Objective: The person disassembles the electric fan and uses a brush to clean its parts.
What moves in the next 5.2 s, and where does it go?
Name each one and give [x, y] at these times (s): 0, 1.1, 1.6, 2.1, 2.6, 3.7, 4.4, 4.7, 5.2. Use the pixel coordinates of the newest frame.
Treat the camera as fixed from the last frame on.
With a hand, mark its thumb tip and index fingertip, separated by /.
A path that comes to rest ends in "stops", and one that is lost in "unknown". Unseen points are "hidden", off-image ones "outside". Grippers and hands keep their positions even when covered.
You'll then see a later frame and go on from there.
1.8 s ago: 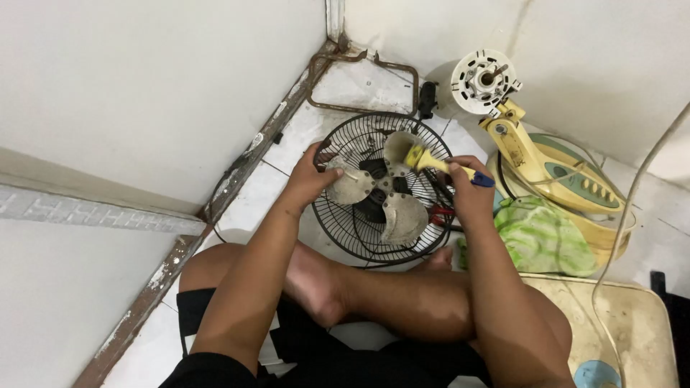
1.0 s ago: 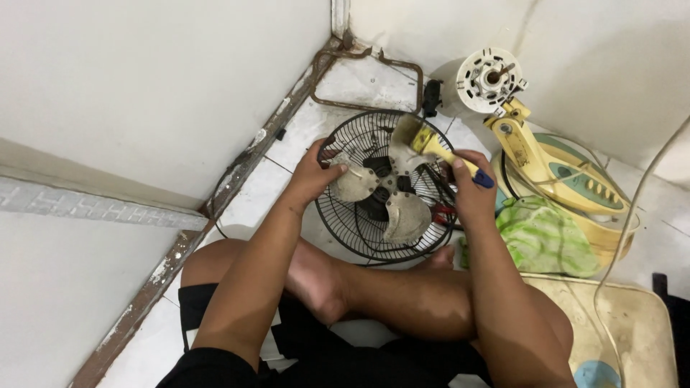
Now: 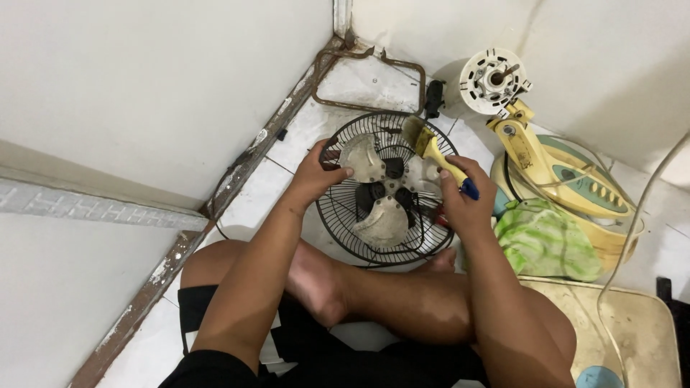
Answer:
yellow paintbrush with blue tip: [437, 155] [438, 169] [442, 173] [446, 177] [448, 176] [471, 172] [446, 149] [454, 166] [457, 158]
right hand: [446, 172]/[448, 161] [458, 174]/[455, 170] [464, 175]/[462, 172] [466, 177]/[463, 175] [468, 178]/[464, 174] [490, 176]/[484, 172] [454, 173]/[458, 159] [466, 176]/[465, 168] [469, 171]/[470, 165]

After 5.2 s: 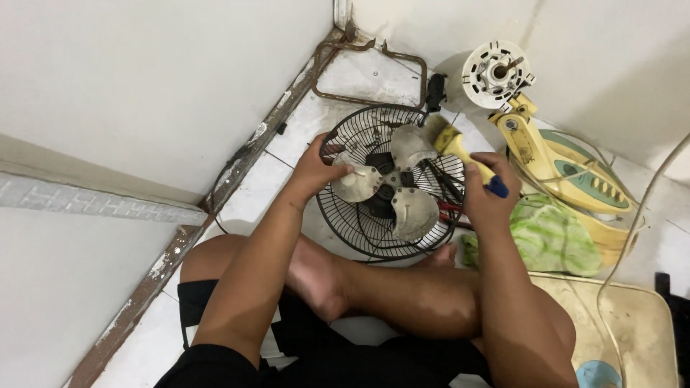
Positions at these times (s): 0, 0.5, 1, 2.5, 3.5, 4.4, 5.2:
yellow paintbrush with blue tip: [461, 152] [439, 150] [442, 149] [438, 170] [453, 159] [455, 169] [439, 160]
right hand: [473, 165]/[475, 159] [457, 158]/[454, 155] [459, 155]/[457, 150] [456, 171]/[454, 167] [463, 169]/[465, 161] [467, 171]/[467, 168] [446, 172]/[449, 164]

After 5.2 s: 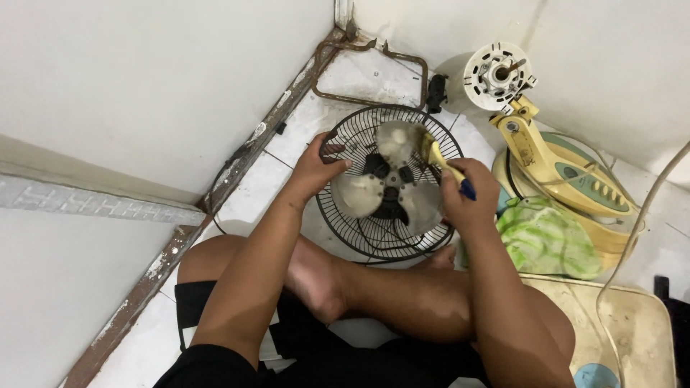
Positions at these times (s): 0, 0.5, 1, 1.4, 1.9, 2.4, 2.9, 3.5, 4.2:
yellow paintbrush with blue tip: [441, 161] [448, 148] [442, 164] [446, 152] [445, 151] [442, 162] [446, 161] [451, 164] [459, 160]
right hand: [448, 172]/[452, 165] [459, 163]/[463, 153] [454, 173]/[456, 165] [459, 163]/[461, 156] [463, 160]/[463, 154] [464, 165]/[460, 160] [468, 166]/[465, 161] [473, 165]/[470, 161] [474, 167]/[472, 163]

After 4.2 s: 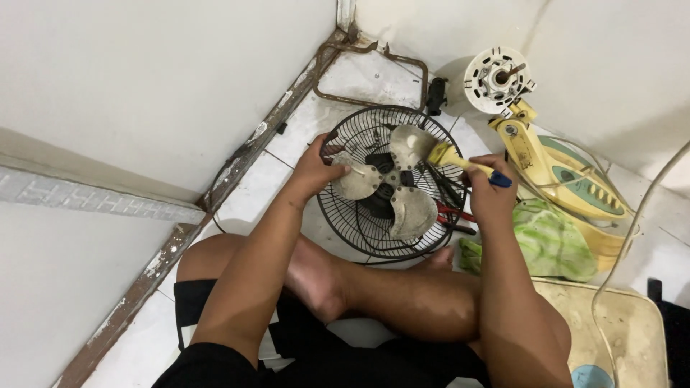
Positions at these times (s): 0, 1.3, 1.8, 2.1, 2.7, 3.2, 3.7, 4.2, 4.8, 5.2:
yellow paintbrush with blue tip: [459, 162] [458, 166] [459, 159] [463, 144] [438, 154] [440, 152] [456, 160] [458, 189] [457, 164] [461, 168]
right hand: [474, 169]/[472, 164] [475, 173]/[473, 169] [475, 169]/[472, 162] [472, 164]/[479, 155] [457, 173]/[452, 165] [454, 167]/[452, 162] [467, 173]/[467, 166] [478, 182]/[473, 185] [475, 174]/[474, 171] [481, 176]/[479, 173]

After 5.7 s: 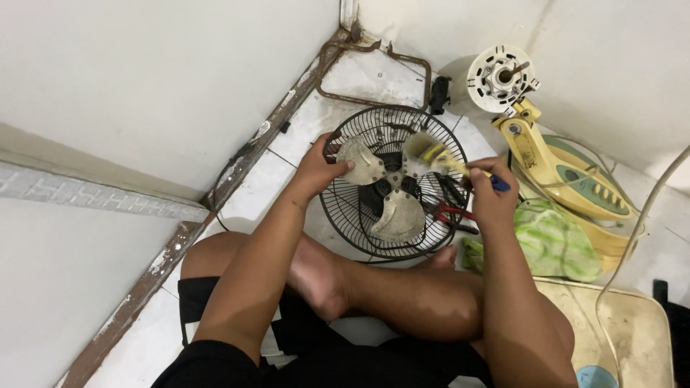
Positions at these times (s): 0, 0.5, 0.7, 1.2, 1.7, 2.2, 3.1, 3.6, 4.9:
yellow paintbrush with blue tip: [453, 163] [454, 157] [367, 204] [357, 220] [454, 155] [445, 160] [458, 168] [462, 166] [463, 163]
right hand: [476, 171]/[470, 169] [471, 174]/[470, 169] [398, 224]/[393, 210] [375, 236]/[371, 223] [467, 176]/[469, 168] [466, 172]/[463, 168] [478, 174]/[474, 169] [477, 179]/[474, 173] [484, 176]/[484, 167]

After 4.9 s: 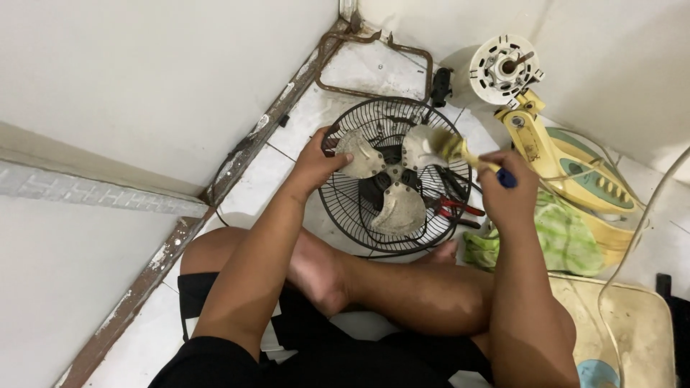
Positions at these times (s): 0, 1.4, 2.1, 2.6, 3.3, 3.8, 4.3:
right hand: [489, 169]/[489, 161] [491, 168]/[486, 161] [477, 163]/[471, 158] [489, 162]/[483, 158] [493, 164]/[485, 161] [492, 162]/[485, 161] [503, 159]/[496, 157]

